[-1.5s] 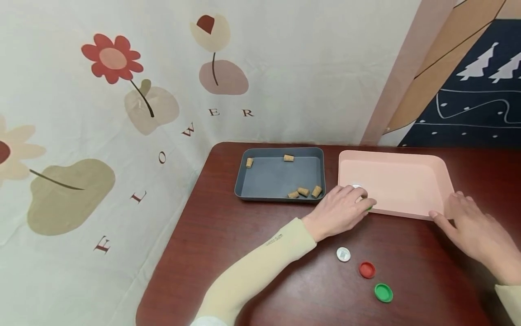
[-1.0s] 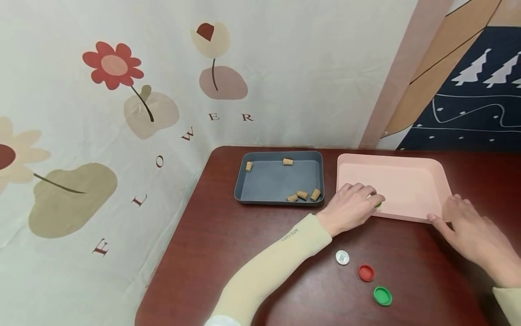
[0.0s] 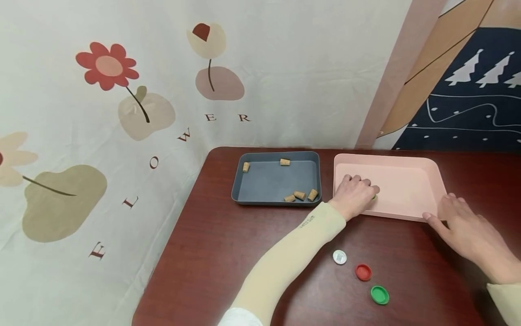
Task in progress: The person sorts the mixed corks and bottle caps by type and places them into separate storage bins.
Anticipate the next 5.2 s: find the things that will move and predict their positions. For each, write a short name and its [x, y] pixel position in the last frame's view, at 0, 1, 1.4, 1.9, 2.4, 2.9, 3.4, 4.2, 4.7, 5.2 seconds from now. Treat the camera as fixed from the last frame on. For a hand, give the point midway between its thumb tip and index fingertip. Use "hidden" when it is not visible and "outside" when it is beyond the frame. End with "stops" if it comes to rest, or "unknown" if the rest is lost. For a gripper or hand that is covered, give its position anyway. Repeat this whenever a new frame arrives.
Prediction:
white bottle cap with gray print: [339, 257] [339, 257] [339, 257] [339, 257] [342, 259] [338, 246] [334, 233] [339, 209] hidden hidden
left hand: [366, 193] [353, 211] [342, 234] [341, 260] [338, 264] [336, 263] [330, 232] [335, 208] [345, 198] [351, 197]

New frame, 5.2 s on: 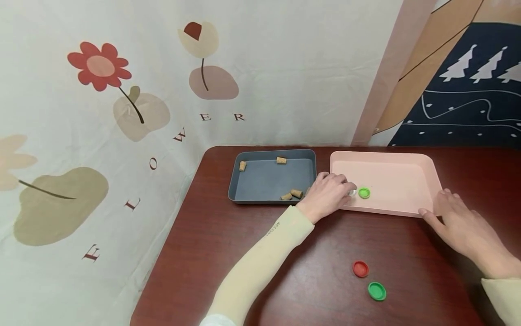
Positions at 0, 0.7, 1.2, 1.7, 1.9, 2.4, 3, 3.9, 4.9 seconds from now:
red bottle cap: [361, 269] [361, 269] [361, 269] [361, 269] [361, 269] [361, 269] hidden hidden [361, 187]
left hand: [347, 195] [351, 197] [363, 228] [367, 257] [367, 262] [366, 276] [359, 277] [358, 253] [357, 188]

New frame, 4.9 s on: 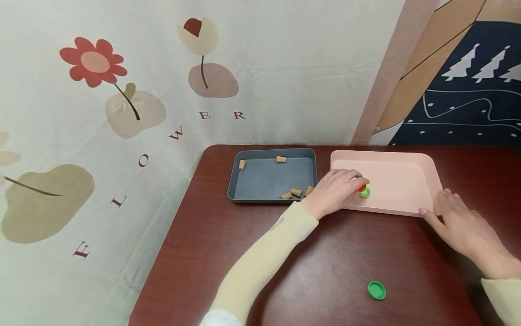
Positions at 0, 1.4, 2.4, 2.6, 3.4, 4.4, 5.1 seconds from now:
red bottle cap: [361, 187] [357, 172] stops
large dark green bottle cap: [377, 291] [377, 291] [377, 291] [377, 291] [377, 290] [388, 229] [393, 186]
left hand: [358, 188] [352, 170] [333, 211] [332, 215] [331, 215] unknown
right hand: [426, 200] [426, 200] [413, 212] [395, 227] [360, 292] [377, 232] [385, 189]

